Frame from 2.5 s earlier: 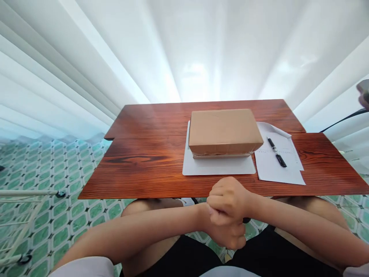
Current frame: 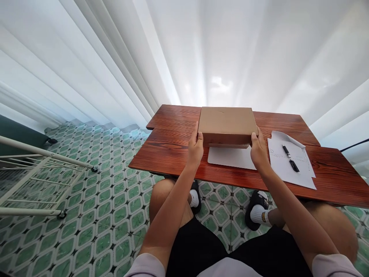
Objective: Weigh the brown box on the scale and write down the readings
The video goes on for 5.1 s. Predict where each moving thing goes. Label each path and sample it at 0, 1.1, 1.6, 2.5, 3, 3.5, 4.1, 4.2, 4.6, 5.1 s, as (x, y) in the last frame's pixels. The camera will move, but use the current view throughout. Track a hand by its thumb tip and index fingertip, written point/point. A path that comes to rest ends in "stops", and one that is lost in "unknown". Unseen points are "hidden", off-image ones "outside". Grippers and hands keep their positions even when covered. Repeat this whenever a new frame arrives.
brown cardboard box: (227, 125) (182, 132) stops
black pen: (290, 158) (290, 158) (290, 158) (290, 158) (290, 158) (290, 158) (293, 152) (295, 148) (316, 152) (309, 155)
left hand: (201, 130)/(200, 121) (155, 138)/(154, 130) (155, 140)/(154, 133) (171, 137)/(162, 123) (236, 162)/(251, 152) (282, 194)/(297, 196) (297, 194)/(307, 194) stops
right hand: (254, 132)/(253, 124) (203, 130)/(201, 123) (203, 133)/(202, 125) (214, 130)/(211, 123) (272, 134)/(269, 142) (288, 149)/(293, 153) (294, 150)/(286, 148) (299, 148)/(292, 144) (307, 140)/(295, 143) (283, 150)/(291, 157)

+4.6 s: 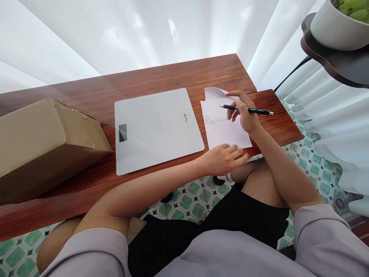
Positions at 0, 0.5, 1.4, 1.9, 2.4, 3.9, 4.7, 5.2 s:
black pen: (246, 110) (242, 114) (240, 113) (241, 112) (240, 111) (226, 108) (221, 112) (221, 112)
left hand: (237, 161)/(246, 156) (236, 160)/(244, 156) (236, 161)/(238, 159) (235, 160)/(237, 159) (236, 161)/(237, 159) (235, 161)/(240, 159) (237, 162)/(240, 158) (209, 162)/(216, 151)
right hand: (236, 96)/(226, 102) (217, 116)/(227, 121) (221, 115)/(227, 122) (221, 113)/(228, 120) (220, 114)/(228, 121) (237, 108)/(235, 107) (234, 87)/(230, 103) (226, 93)/(221, 104)

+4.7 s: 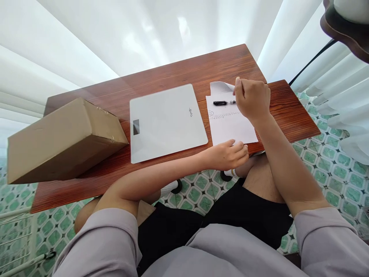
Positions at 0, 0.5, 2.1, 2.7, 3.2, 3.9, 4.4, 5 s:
brown cardboard box: (66, 141) (66, 141) (67, 144) (62, 147) (60, 146) (50, 134) (76, 113) (126, 101)
left hand: (241, 157)/(244, 153) (208, 154)/(216, 144) (7, 176)/(7, 162) (16, 176)/(7, 164) (7, 179)/outside outside (17, 154)/(16, 130) (69, 149)/(84, 117)
right hand: (238, 79)/(235, 97) (230, 86)/(226, 97) unknown

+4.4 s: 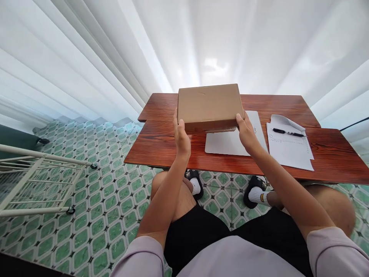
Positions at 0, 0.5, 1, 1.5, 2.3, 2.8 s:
brown cardboard box: (210, 109) (243, 110) (248, 115) (247, 120) stops
left hand: (180, 120)/(179, 108) (210, 125)/(214, 112) (214, 129)/(219, 117) (214, 130)/(219, 118) (211, 128)/(211, 118) (260, 237)/(260, 246)
right hand: (237, 113)/(234, 105) (275, 119)/(266, 108) (282, 122)/(267, 116) (281, 124)/(267, 130) (296, 124)/(279, 120) (229, 173)/(220, 177)

